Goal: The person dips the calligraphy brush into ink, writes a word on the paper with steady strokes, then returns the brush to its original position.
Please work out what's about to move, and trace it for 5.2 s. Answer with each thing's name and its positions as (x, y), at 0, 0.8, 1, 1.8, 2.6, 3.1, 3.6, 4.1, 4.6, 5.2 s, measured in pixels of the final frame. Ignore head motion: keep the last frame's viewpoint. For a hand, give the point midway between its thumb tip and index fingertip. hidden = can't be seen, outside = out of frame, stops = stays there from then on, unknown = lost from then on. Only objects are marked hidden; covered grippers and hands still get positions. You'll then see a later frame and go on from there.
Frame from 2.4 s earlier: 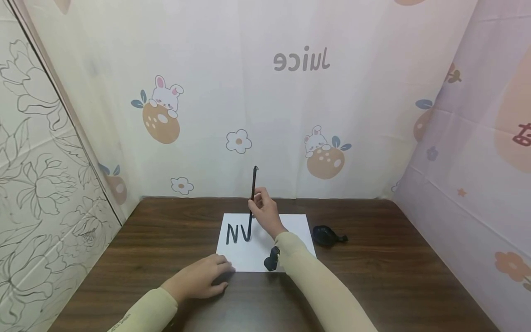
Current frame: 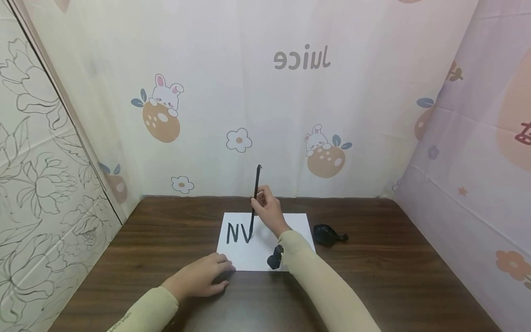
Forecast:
black calligraphy brush: (255, 201) (256, 201) (256, 200) (258, 197) (258, 196) (259, 194) (259, 195) (262, 193) (269, 192) (268, 193)
right hand: (260, 197) (261, 196) (262, 196) (263, 194) (263, 193) (264, 192) (266, 191) (269, 190) (275, 189) (275, 191)

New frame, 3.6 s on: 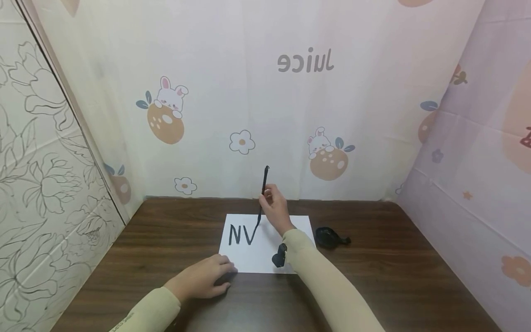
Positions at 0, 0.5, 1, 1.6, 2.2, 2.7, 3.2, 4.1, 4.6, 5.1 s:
black calligraphy brush: (262, 196) (265, 195) (271, 194) (271, 195) (270, 197) (270, 198) (271, 200) (271, 202) stops
right hand: (268, 193) (272, 192) (278, 191) (278, 193) (277, 195) (277, 196) (277, 197) (278, 199) stops

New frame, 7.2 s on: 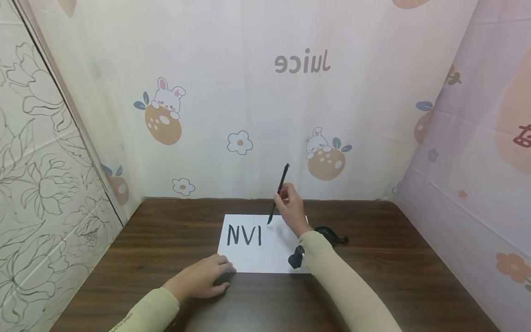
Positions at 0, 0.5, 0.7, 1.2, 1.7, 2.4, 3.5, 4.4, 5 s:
black calligraphy brush: (278, 194) (278, 196) (278, 197) (278, 198) (278, 199) (277, 201) (276, 204) (275, 208) (276, 203)
right hand: (285, 193) (285, 194) (285, 196) (285, 197) (284, 197) (284, 199) (283, 202) (282, 205) (284, 200)

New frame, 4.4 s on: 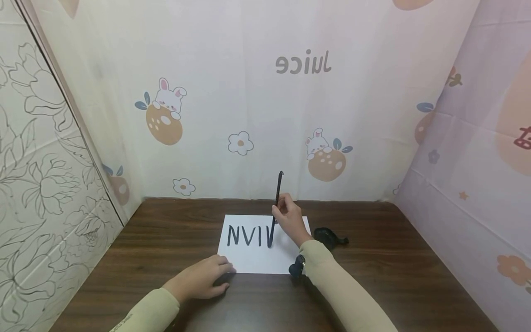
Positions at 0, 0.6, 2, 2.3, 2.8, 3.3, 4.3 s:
black calligraphy brush: (275, 208) (276, 204) (285, 197) (285, 196) (286, 197) stops
right hand: (282, 205) (284, 201) (292, 195) (292, 195) stops

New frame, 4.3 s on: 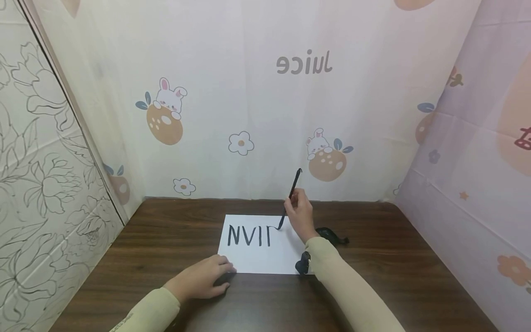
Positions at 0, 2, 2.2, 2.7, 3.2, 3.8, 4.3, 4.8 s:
black calligraphy brush: (290, 199) (285, 204) (284, 205) (282, 206) (280, 206) stops
right hand: (296, 197) (292, 202) (290, 203) (287, 204) stops

